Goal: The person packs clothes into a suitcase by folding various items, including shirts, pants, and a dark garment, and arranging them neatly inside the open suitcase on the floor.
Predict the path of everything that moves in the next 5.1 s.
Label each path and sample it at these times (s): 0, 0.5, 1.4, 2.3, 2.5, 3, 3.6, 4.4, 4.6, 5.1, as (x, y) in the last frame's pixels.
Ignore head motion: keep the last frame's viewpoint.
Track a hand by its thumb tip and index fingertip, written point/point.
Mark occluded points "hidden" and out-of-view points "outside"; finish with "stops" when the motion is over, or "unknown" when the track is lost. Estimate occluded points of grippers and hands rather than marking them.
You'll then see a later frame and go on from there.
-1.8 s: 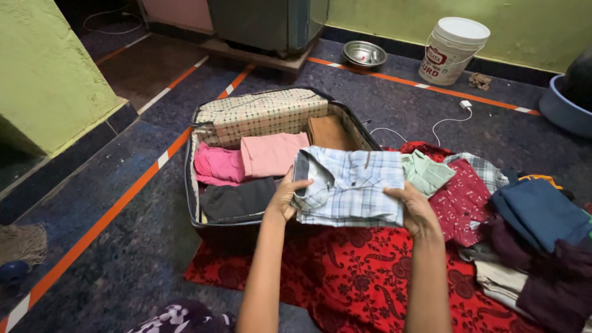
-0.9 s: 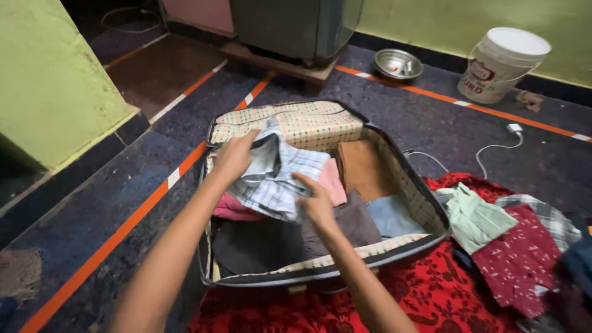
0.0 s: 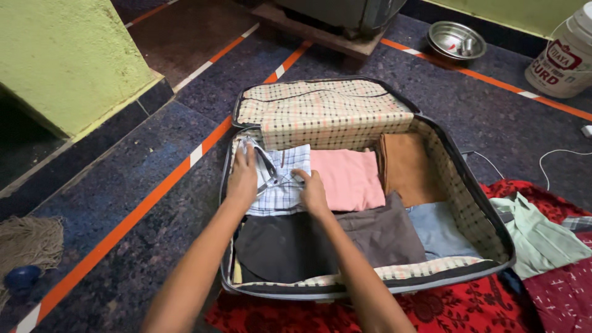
left hand: (248, 170)/(245, 143) (247, 188)/(258, 153) (241, 180)/(245, 160) (256, 209)/(254, 160) (253, 214)/(262, 164) (254, 215)/(264, 164) (249, 213)/(260, 164) (312, 210)/(321, 161) (313, 211)/(323, 161) (386, 207)/(389, 161)
right hand: (307, 194)/(293, 171) (278, 202)/(284, 154) (281, 211)/(288, 165) (288, 217)/(291, 174) (289, 216)/(291, 173) (273, 208)/(269, 158) (272, 212)/(270, 165) (326, 210)/(331, 159) (325, 213)/(330, 161) (382, 181)/(396, 143)

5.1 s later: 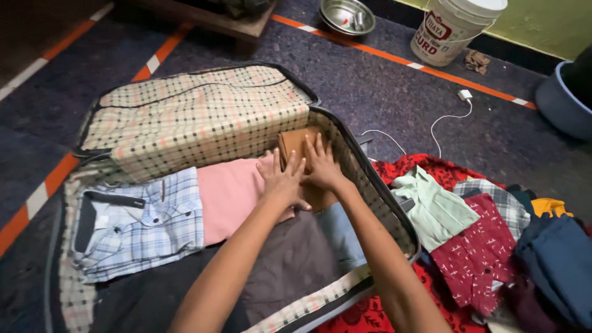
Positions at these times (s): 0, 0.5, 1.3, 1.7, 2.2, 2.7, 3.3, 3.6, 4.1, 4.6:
left hand: (307, 213)/(303, 159) (311, 197)/(303, 155) (315, 286)/(314, 223) (304, 282)/(308, 223) outside/(209, 263) outside/(201, 264) outside/(155, 270) outside/(151, 261) (318, 276)/(322, 245) outside
right hand: (300, 181)/(308, 137) (294, 179)/(312, 135) (323, 275)/(325, 215) (322, 265)/(325, 207) (224, 312)/(205, 260) (211, 296)/(198, 263) (303, 260)/(286, 230) (294, 248)/(280, 222) (386, 301)/(392, 278) outside

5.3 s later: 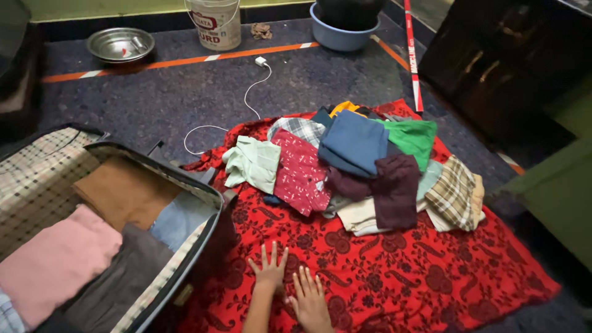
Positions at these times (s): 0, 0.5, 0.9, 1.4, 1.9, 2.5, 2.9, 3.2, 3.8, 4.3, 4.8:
mint green collared shirt: (252, 163) (252, 163) (238, 156) (249, 196) (298, 220) (244, 252) (258, 267) (279, 274) (289, 280) stops
left hand: (285, 293)/(284, 248) (290, 185)/(279, 171) (264, 172)/(250, 161) (234, 189)/(246, 167) (331, 268)/(333, 257) (267, 263)/(285, 254) (198, 268)/(222, 252) (198, 277)/(230, 262) (260, 281)/(252, 266) (251, 289)/(246, 286) (263, 292)/(264, 268)
right hand: (288, 298)/(296, 273) (286, 296)/(292, 267) (287, 299)/(294, 274) (302, 227)/(307, 217) (309, 209)/(304, 207) (294, 231)/(283, 220) (314, 253)/(301, 235) (327, 259)/(315, 243) (332, 264)/(347, 249) (293, 298)/(306, 269) (292, 296)/(305, 268)

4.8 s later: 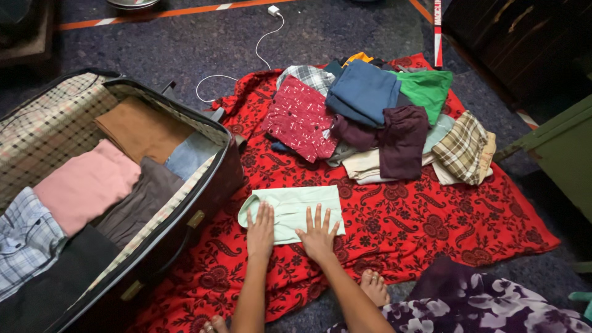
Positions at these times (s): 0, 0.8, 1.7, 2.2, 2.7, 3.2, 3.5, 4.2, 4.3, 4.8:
left hand: (270, 225)/(272, 205) (264, 207)/(268, 200) (289, 221)/(276, 196) (290, 221)/(275, 197) (290, 223)/(276, 198) (290, 221)/(276, 196) (290, 222)/(276, 197) (289, 226)/(276, 202) stops
right hand: (296, 231)/(309, 208) (296, 213)/(306, 195) (331, 196)/(338, 183) (325, 190)/(325, 186) (328, 184)/(332, 184) (345, 232)/(345, 225) (342, 229)/(343, 226) (339, 229)/(340, 232) (341, 230)/(341, 232) (304, 218)/(314, 199)

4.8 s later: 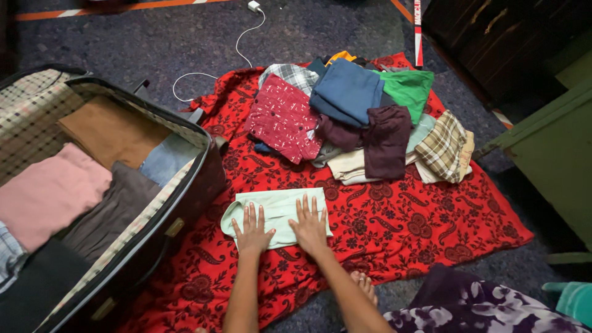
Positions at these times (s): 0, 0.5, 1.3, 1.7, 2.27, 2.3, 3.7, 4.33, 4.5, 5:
mint green collared shirt: (278, 217) (278, 218) (273, 179) (242, 169) (164, 166) (160, 162) (110, 128) (104, 125) (108, 128) (114, 130)
left hand: (275, 230)/(260, 205) (276, 230)/(260, 206) (267, 185)/(279, 176) (180, 169)/(202, 151) (134, 171)/(128, 147) (132, 171)/(123, 143) (101, 122)/(88, 98) (90, 121)/(72, 94) (99, 118)/(72, 97) (101, 119)/(80, 103)
right hand: (290, 221)/(300, 200) (311, 213)/(331, 197) (286, 168)/(278, 159) (293, 154)/(286, 141) (187, 143)/(183, 136) (181, 141)/(178, 135) (101, 121)/(97, 99) (103, 119)/(82, 95) (102, 119)/(88, 92) (102, 119)/(93, 94)

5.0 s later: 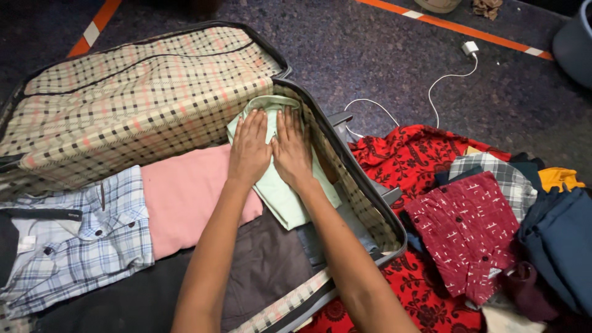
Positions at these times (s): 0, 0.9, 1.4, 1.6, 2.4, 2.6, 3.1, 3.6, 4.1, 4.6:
left hand: (271, 141)/(264, 115) (280, 148)/(277, 118) (277, 150)/(274, 118) (278, 161)/(260, 129) (286, 183)/(270, 154) (287, 205)/(276, 177) (403, 287)/(393, 270) outside outside outside/(427, 327)
right hand: (272, 139)/(280, 110) (269, 235)/(303, 179) (271, 235)/(304, 182) (271, 233)/(303, 182) (273, 231)/(301, 190) (294, 258)/(312, 228) outside/(368, 314) outside outside (522, 327)/(542, 319)

